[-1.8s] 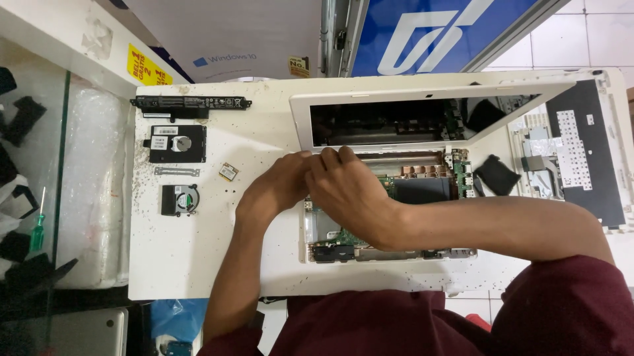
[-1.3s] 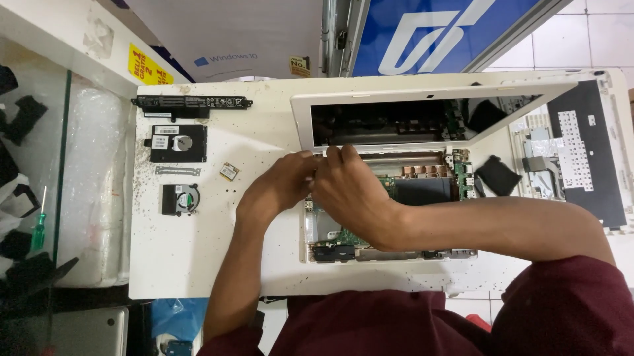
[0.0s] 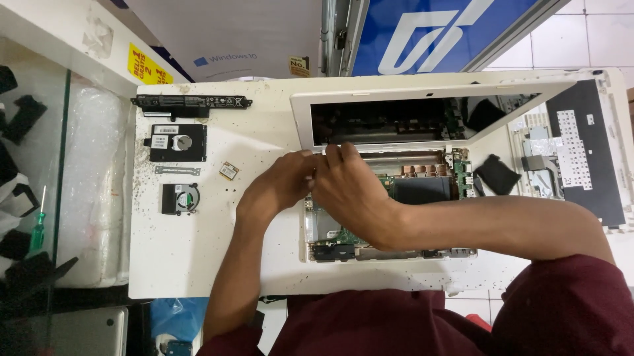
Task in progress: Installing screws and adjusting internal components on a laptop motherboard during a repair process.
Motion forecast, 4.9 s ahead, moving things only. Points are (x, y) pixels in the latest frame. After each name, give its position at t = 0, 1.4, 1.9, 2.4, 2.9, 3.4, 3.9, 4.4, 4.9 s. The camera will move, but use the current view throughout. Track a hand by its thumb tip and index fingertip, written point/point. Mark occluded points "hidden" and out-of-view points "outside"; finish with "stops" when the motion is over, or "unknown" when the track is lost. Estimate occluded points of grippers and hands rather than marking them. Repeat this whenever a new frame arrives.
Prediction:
left hand: (309, 183)/(320, 176) (308, 182)/(319, 178) (310, 183)/(318, 174) (310, 181)/(316, 173) (308, 183)/(316, 177) (308, 184)/(318, 177) (311, 181)/(321, 175) (309, 183)/(320, 176) (328, 188)/(331, 179)
right hand: (343, 187)/(339, 178) (341, 184)/(334, 175) (336, 183)/(330, 173) (339, 185)/(332, 177) (338, 184)/(327, 175) (344, 188)/(338, 182) (345, 188)/(339, 181) (342, 185)/(338, 181) (375, 174)/(357, 167)

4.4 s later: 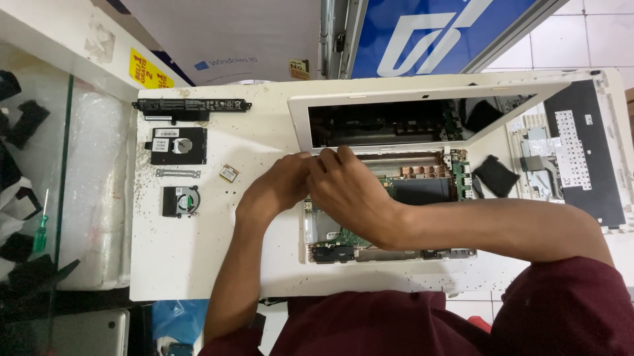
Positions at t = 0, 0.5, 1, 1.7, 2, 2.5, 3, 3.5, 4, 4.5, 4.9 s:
orange and black screwdriver: hidden hidden (586, 166) (570, 212) (563, 241) (494, 242) (498, 245) (507, 249) (489, 247) (490, 247) (498, 248)
left hand: (306, 184)/(317, 177) (325, 189)/(328, 180) (346, 172)/(337, 170) (423, 220)/(420, 214) (453, 249)/(463, 230) (441, 257)/(441, 246) (444, 253)/(446, 243) (443, 256)/(441, 248) (440, 252)/(435, 246) stops
right hand: (339, 186)/(335, 181) (371, 174)/(353, 168) (571, 168)/(572, 163) (571, 207)/(565, 206) (568, 238)/(558, 233) (492, 243)/(481, 238) (496, 244)/(484, 239) (507, 249)/(494, 243) (478, 246)/(470, 242) (481, 249)/(471, 242) (497, 248)/(485, 242)

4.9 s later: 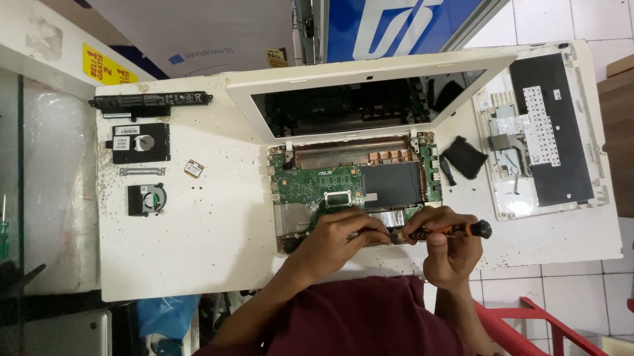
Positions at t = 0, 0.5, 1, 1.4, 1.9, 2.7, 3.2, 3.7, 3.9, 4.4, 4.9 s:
orange and black screwdriver: (442, 232) (439, 233) (442, 232) (444, 234) (443, 233) (439, 230) (422, 231) (429, 216) (436, 218) (446, 217) (435, 205)
left hand: (388, 237)/(388, 231) (386, 234)/(388, 229) (385, 233)/(385, 228) (380, 230)/(383, 224) (381, 230)/(383, 224) (376, 224)/(381, 223) (376, 227)/(372, 223) (373, 220)/(377, 215) (376, 222)/(377, 216) (386, 227)/(385, 217) (380, 219)/(380, 210)
right hand: (439, 233)/(432, 228) (438, 234)/(430, 226) (437, 232)/(432, 226) (445, 236)/(440, 225) (442, 234)/(437, 224) (437, 219)/(442, 221) (401, 232)/(418, 223) (421, 207)/(427, 205) (433, 209)/(435, 207) (439, 200)/(492, 207) (436, 195)/(483, 199)

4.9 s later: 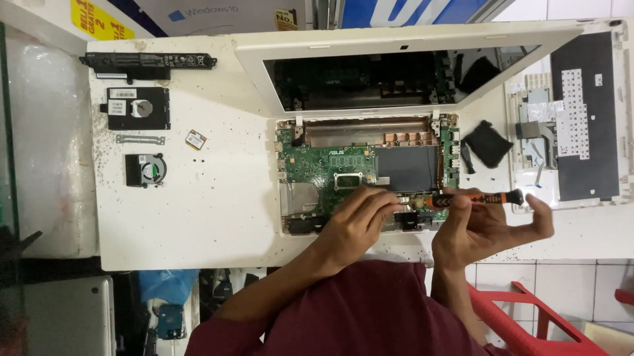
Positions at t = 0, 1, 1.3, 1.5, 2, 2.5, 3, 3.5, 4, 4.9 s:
orange and black screwdriver: (463, 200) (444, 191) (441, 193) (445, 183) (411, 144) (395, 145) (380, 151) (385, 159) (387, 164) (384, 166)
left hand: (396, 209)/(397, 199) (387, 203)/(383, 191) (387, 203)/(381, 193) (384, 203)/(376, 176) (349, 162)/(356, 161) (346, 163)/(358, 157) (344, 163)/(359, 158) (347, 164)/(361, 157) (348, 164)/(360, 157) (348, 174)/(364, 160)
right hand: (465, 189)/(520, 198) (416, 186)/(487, 190) (418, 189)/(482, 191) (420, 175)/(489, 182) (395, 156)/(454, 137) (382, 156)/(420, 138) (369, 163)/(386, 153) (366, 165)/(388, 165) (372, 167)/(391, 168) (391, 175)/(368, 173)

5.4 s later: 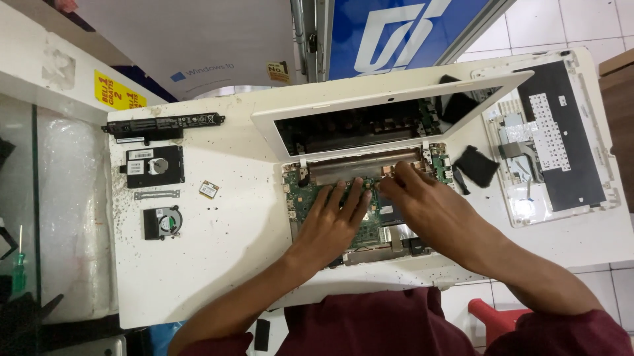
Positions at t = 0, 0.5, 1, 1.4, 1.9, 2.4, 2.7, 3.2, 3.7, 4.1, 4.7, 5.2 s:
right hand: (403, 196)/(385, 198) (390, 191)/(384, 193) (394, 188)/(382, 188) (406, 185)/(392, 185) (405, 189)/(391, 189) (400, 190)/(393, 189) (396, 191)/(388, 191) (390, 195)/(382, 196) (398, 193)/(390, 188) (396, 192)/(387, 188) (391, 191)/(385, 189) (391, 196)/(377, 189)

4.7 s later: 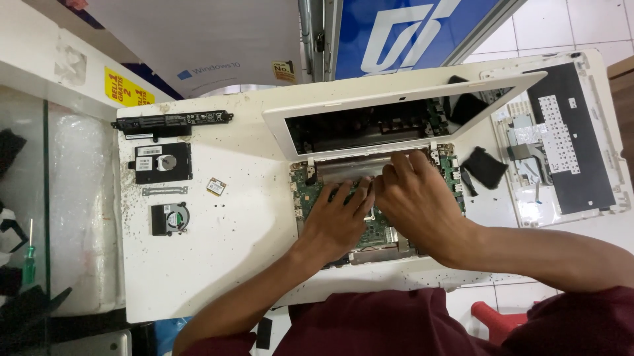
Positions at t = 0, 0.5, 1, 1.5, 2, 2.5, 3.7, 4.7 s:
orange and black screwdriver: hidden hidden hidden hidden hidden hidden (538, 211) (534, 263)
left hand: (370, 212)/(375, 188) (370, 213)/(371, 193) (366, 215)/(376, 189) (366, 215)/(373, 189) (368, 216)/(376, 189) (367, 215)/(377, 187) (358, 194)/(368, 182) (441, 252)/(449, 226)
right hand: (399, 189)/(393, 186) (399, 193)/(385, 187) (400, 189)/(391, 186) (402, 194)/(394, 192) (399, 192)/(392, 189) (402, 198)/(402, 197) (521, 207)/(541, 204) (533, 256)/(532, 257)

